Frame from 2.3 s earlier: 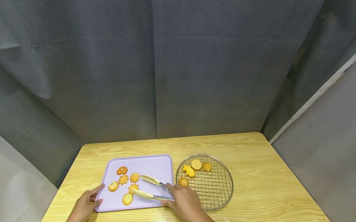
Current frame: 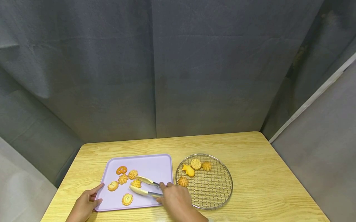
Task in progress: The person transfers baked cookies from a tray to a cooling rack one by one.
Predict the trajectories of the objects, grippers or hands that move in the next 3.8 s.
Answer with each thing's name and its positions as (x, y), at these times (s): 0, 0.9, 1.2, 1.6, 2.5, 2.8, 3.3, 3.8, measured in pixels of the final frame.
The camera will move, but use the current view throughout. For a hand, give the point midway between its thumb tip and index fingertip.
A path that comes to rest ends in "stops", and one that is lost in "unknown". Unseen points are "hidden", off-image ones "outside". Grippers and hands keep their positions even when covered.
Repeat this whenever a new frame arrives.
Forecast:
metal tongs with cream tips: (150, 189) (158, 185) (162, 185) (168, 184) (185, 186) (194, 188) (205, 189) (212, 191)
star-shaped piped cookie: (136, 184) (143, 180) (145, 179) (151, 178) (168, 178) (176, 179) (187, 179) (194, 180)
right hand: (164, 189) (172, 188) (176, 187) (181, 187) (198, 190) (206, 192) (217, 193) (224, 196)

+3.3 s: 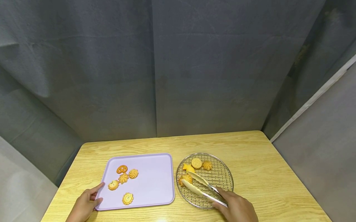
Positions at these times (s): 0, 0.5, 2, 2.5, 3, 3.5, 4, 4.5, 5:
metal tongs with cream tips: (205, 189) (213, 191) (208, 194) (200, 192) (189, 190) (178, 190) (170, 190) (161, 191) (151, 192)
star-shaped piped cookie: (187, 179) (194, 180) (195, 184) stops
right hand: (218, 193) (225, 195) (220, 196) (213, 195) (202, 192) (192, 191) (183, 191) (175, 191) (165, 193)

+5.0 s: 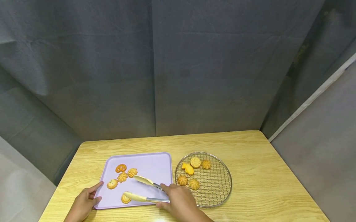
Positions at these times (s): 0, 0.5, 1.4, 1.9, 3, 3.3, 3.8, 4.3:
metal tongs with cream tips: (150, 191) (142, 195) (142, 196) (145, 194) (146, 189) (148, 185) (157, 179) (169, 181)
round ring-swirl cookie: (126, 199) (126, 199) (128, 194) (129, 193) (135, 184) (138, 178) (146, 171) (158, 171)
right hand: (164, 192) (156, 195) (157, 197) (158, 195) (160, 192) (162, 187) (171, 182) (183, 184)

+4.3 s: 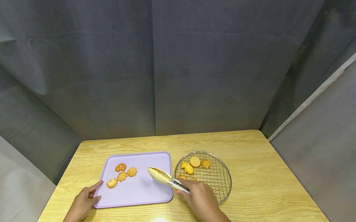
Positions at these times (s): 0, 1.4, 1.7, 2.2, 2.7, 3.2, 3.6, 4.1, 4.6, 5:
metal tongs with cream tips: (169, 180) (211, 182) (215, 182) (218, 184) (219, 183) (217, 181) (212, 182) (200, 179) (190, 178) (184, 177)
round ring-swirl cookie: (157, 170) (201, 172) (204, 171) (207, 172) (206, 174) stops
right hand: (182, 183) (222, 188) (225, 188) (227, 188) (230, 187) (229, 186) (223, 185) (212, 182) (203, 181) (196, 180)

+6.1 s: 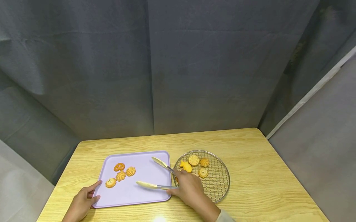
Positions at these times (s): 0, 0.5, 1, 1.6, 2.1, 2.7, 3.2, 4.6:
metal tongs with cream tips: (162, 177) (156, 178) (150, 176) (145, 172) (145, 172) (148, 176) (154, 179) (184, 188)
ridged spiral rosette cookie: (131, 171) (131, 171) (131, 171) (131, 171) (132, 169) (135, 173) (139, 176) (166, 182)
right hand: (175, 178) (170, 178) (163, 176) (158, 172) (158, 173) (161, 176) (168, 179) (197, 190)

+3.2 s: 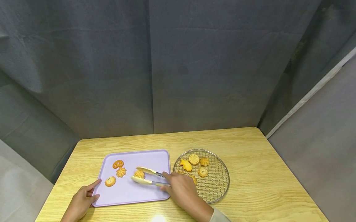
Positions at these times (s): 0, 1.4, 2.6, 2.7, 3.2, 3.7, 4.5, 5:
metal tongs with cream tips: (154, 178) (183, 187) (221, 195) (222, 195) (220, 193) (211, 190) (196, 184) (189, 182)
ridged spiral rosette cookie: (139, 175) (166, 181) (203, 185) stops
right hand: (167, 178) (197, 189) (233, 198) (235, 199) (232, 195) (222, 191) (209, 185) (202, 182)

